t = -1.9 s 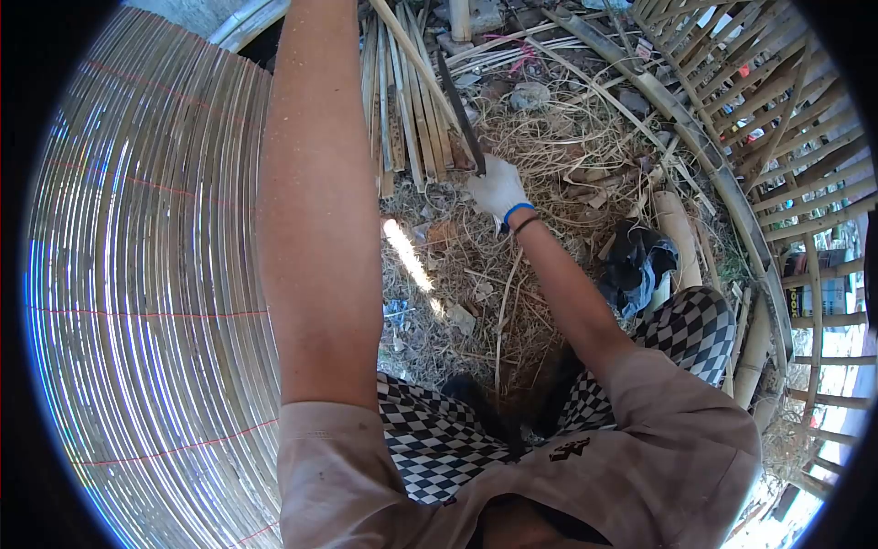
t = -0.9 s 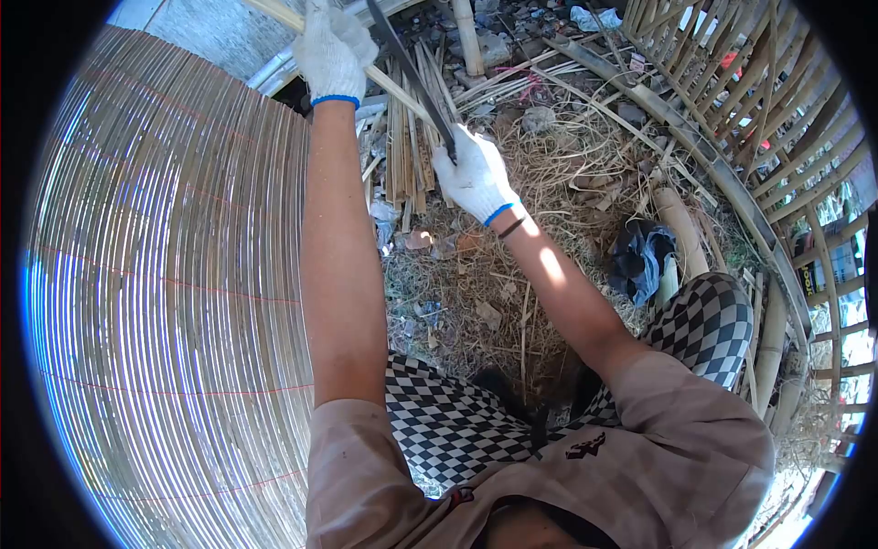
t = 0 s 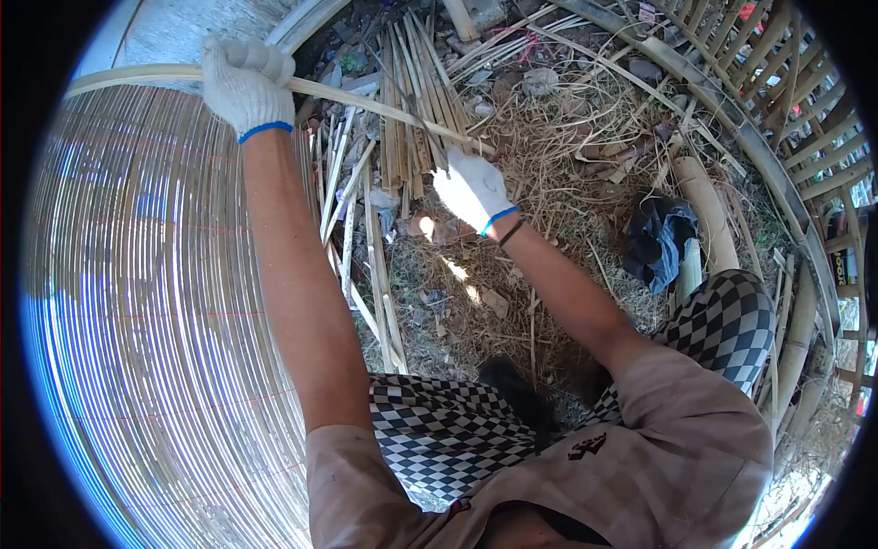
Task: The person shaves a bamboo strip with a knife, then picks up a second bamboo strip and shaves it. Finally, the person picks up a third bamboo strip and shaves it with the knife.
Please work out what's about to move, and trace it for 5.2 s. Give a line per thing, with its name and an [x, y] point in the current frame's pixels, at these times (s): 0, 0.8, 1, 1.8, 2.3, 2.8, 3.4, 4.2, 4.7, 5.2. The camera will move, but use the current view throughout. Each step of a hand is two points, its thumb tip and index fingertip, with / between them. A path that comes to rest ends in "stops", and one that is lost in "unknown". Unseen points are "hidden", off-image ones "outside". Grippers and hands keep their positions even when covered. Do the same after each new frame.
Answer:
long dark-bladed knife: [427, 135] [464, 129] [461, 140] [502, 156] [473, 99] [466, 118] [433, 122] [447, 143] [479, 140] [492, 147]
thin bamboo strip: [261, 80] [283, 38] [276, 51] [274, 39] [283, 33] [297, 34] [278, 65] [256, 109] [265, 70] [294, 41]
left hand: [206, 43]/[235, 76] outside/[259, 16] [221, 6]/[241, 38] outside/[254, 29] outside/[271, 29] outside/[279, 29] [222, 16]/[251, 57] [199, 76]/[224, 107] [227, 29]/[247, 67] outside/[267, 26]
right hand: [437, 174]/[450, 163] [467, 168]/[473, 162] [469, 176]/[473, 168] [496, 192]/[498, 195] [481, 145]/[484, 145] [473, 162]/[480, 167] [455, 167]/[463, 173] [460, 179]/[466, 181] [484, 166]/[491, 168] [490, 169]/[492, 167]

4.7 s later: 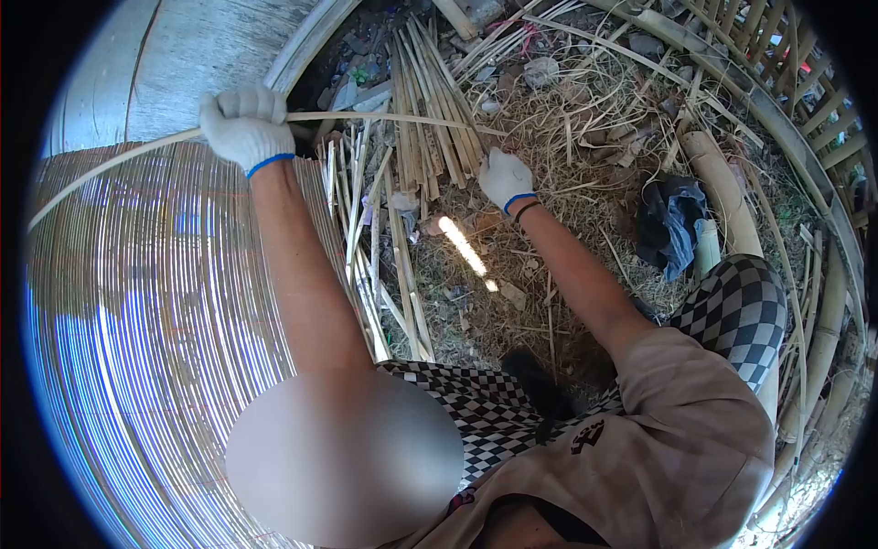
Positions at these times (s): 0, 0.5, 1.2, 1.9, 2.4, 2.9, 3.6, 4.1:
long dark-bladed knife: [477, 140] [493, 145] [507, 143] [463, 111] [446, 110] [489, 130] [464, 112] [478, 131]
thin bamboo strip: [254, 121] [272, 91] [262, 96] [279, 86] [272, 95] [270, 108] [280, 87] [286, 83]
left hand: [215, 94]/[237, 122] [223, 64]/[245, 85] [222, 68]/[240, 91] [211, 64]/[251, 94] [210, 67]/[243, 102] [210, 86]/[241, 117] [219, 78]/[268, 84] [226, 62]/[267, 79]
right hand: [484, 165]/[493, 165] [492, 166]/[496, 164] [503, 176]/[511, 174] [485, 148]/[491, 148] [468, 148]/[477, 145] [504, 159]/[509, 158] [489, 148]/[495, 145] [494, 160]/[499, 160]

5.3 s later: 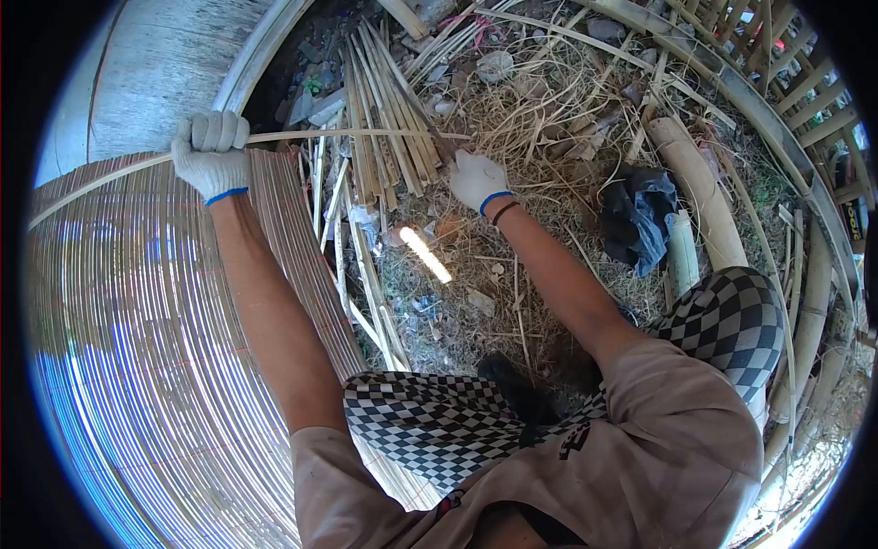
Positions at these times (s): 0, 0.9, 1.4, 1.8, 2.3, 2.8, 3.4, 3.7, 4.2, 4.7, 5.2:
long dark-bladed knife: [442, 141] [439, 146] [440, 140] [443, 150] [466, 160] [479, 176] [444, 217] stops
thin bamboo strip: [219, 144] [220, 144] [225, 129] [228, 123] [233, 103] [184, 190] [163, 223] [244, 231] [290, 251] [291, 249] [267, 236]
left hand: [180, 116]/[196, 151] [178, 122]/[203, 146] [183, 103]/[204, 124] [183, 97]/[206, 120] [191, 75]/[212, 100] [140, 165]/[177, 196] [76, 224]/[99, 205] [311, 256]/[318, 233] [345, 261]/[354, 252] [333, 277]/[340, 240] [323, 268]/[343, 238]
right hand: [460, 170]/[464, 173] [449, 173]/[453, 167] [447, 167]/[456, 160] [446, 178]/[454, 171] [473, 198]/[481, 190] [474, 205]/[484, 197] [436, 281]/[455, 280] [404, 331]/[423, 339] [413, 330]/[425, 340] [410, 326]/[429, 318] [409, 328]/[417, 311]

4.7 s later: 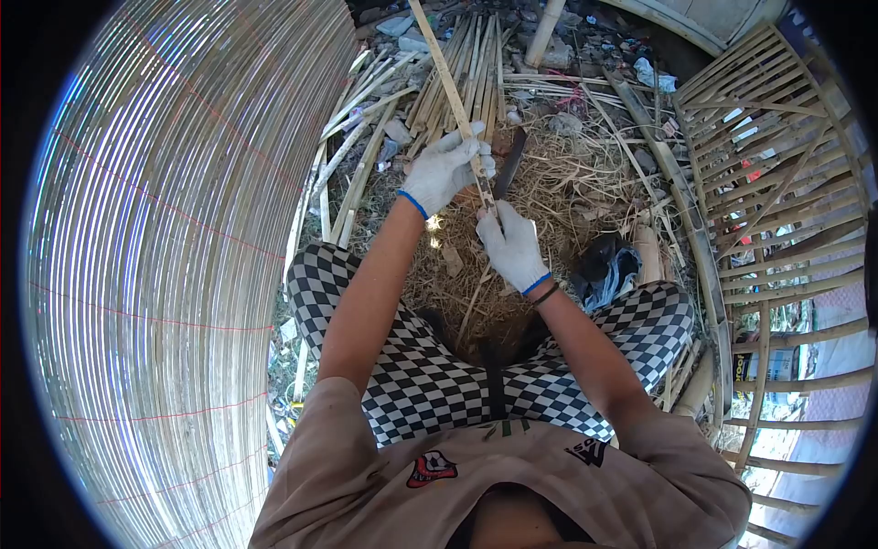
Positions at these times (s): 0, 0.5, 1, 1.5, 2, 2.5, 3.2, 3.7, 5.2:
thin bamboo strip: [454, 99] [448, 75] [460, 77] [424, 77] [433, 80] [442, 95] [435, 113] [437, 126] hidden
left hand: [473, 140]/[483, 127] [470, 129]/[485, 128] [483, 148]/[484, 150] [479, 154]/[474, 156] [482, 155]/[471, 158] [487, 164]/[481, 168] [479, 183]/[472, 192] [451, 150]/[456, 157] [335, 180]/[322, 169]
right hand: [484, 214]/[491, 221] [487, 214]/[491, 209] [478, 226]/[476, 231] [488, 214]/[485, 230] [491, 211]/[484, 234] [496, 209]/[493, 244] [486, 222]/[480, 249] [472, 233]/[461, 245] [536, 127]/[528, 134]

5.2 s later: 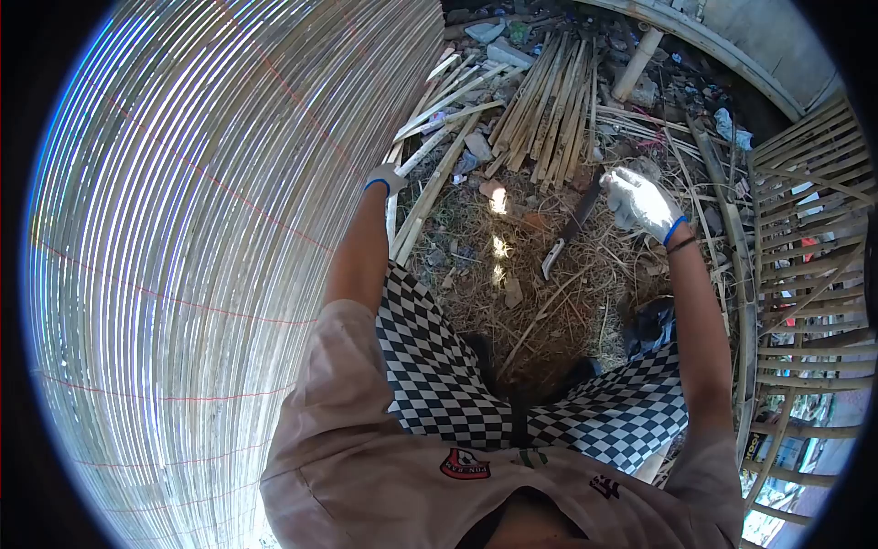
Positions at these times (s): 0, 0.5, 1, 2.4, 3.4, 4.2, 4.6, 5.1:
wider bamboo strip with a node: hidden hidden hidden [440, 137] [608, 139] [723, 81] outside outside
left hand: [405, 185]/[394, 171] [393, 189]/[388, 183] [398, 196]/[391, 191] [417, 168]/[396, 189] [509, 160]/[486, 160] [767, 2]/[768, 36] unknown
right hand: [615, 179]/[606, 184] [624, 188]/[618, 190] [634, 184]/[632, 195] [626, 214]/[625, 193] [651, 159]/[637, 172] [662, 146]/[643, 143] [677, 145]/[663, 150] [544, 241]/[559, 243]

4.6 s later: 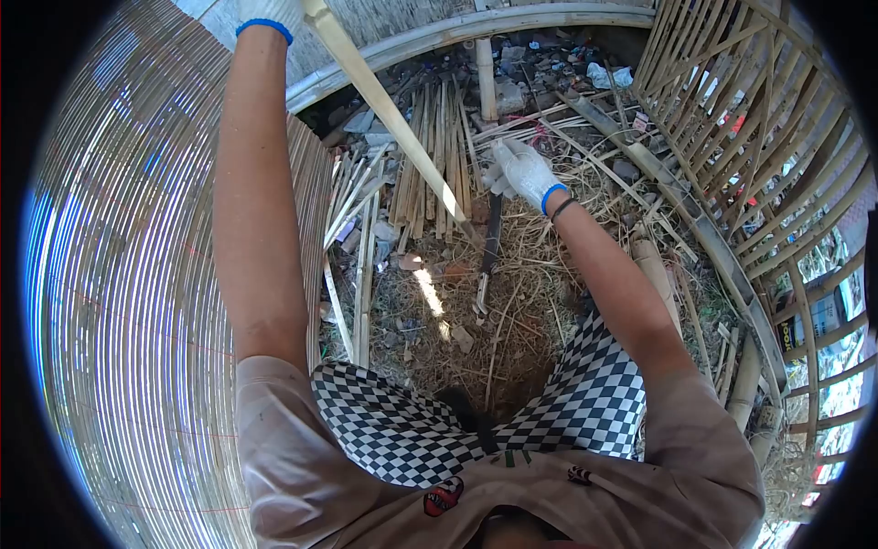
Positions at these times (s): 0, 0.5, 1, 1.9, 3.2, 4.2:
long dark-bladed knife: [490, 254] [489, 250] [495, 243] [418, 82] [385, 97] [368, 112]
wider bamboo strip with a node: [322, 21] [350, 38] [322, 7] [304, 41] [321, 47] [275, 61]
left hand: outside outside outside outside outside outside/[237, 18]
right hand: [492, 145]/[490, 155] [465, 284]/[481, 278] [481, 261]/[484, 268] [417, 124]/[424, 120] [380, 117]/[398, 115] [375, 161]/[391, 162]

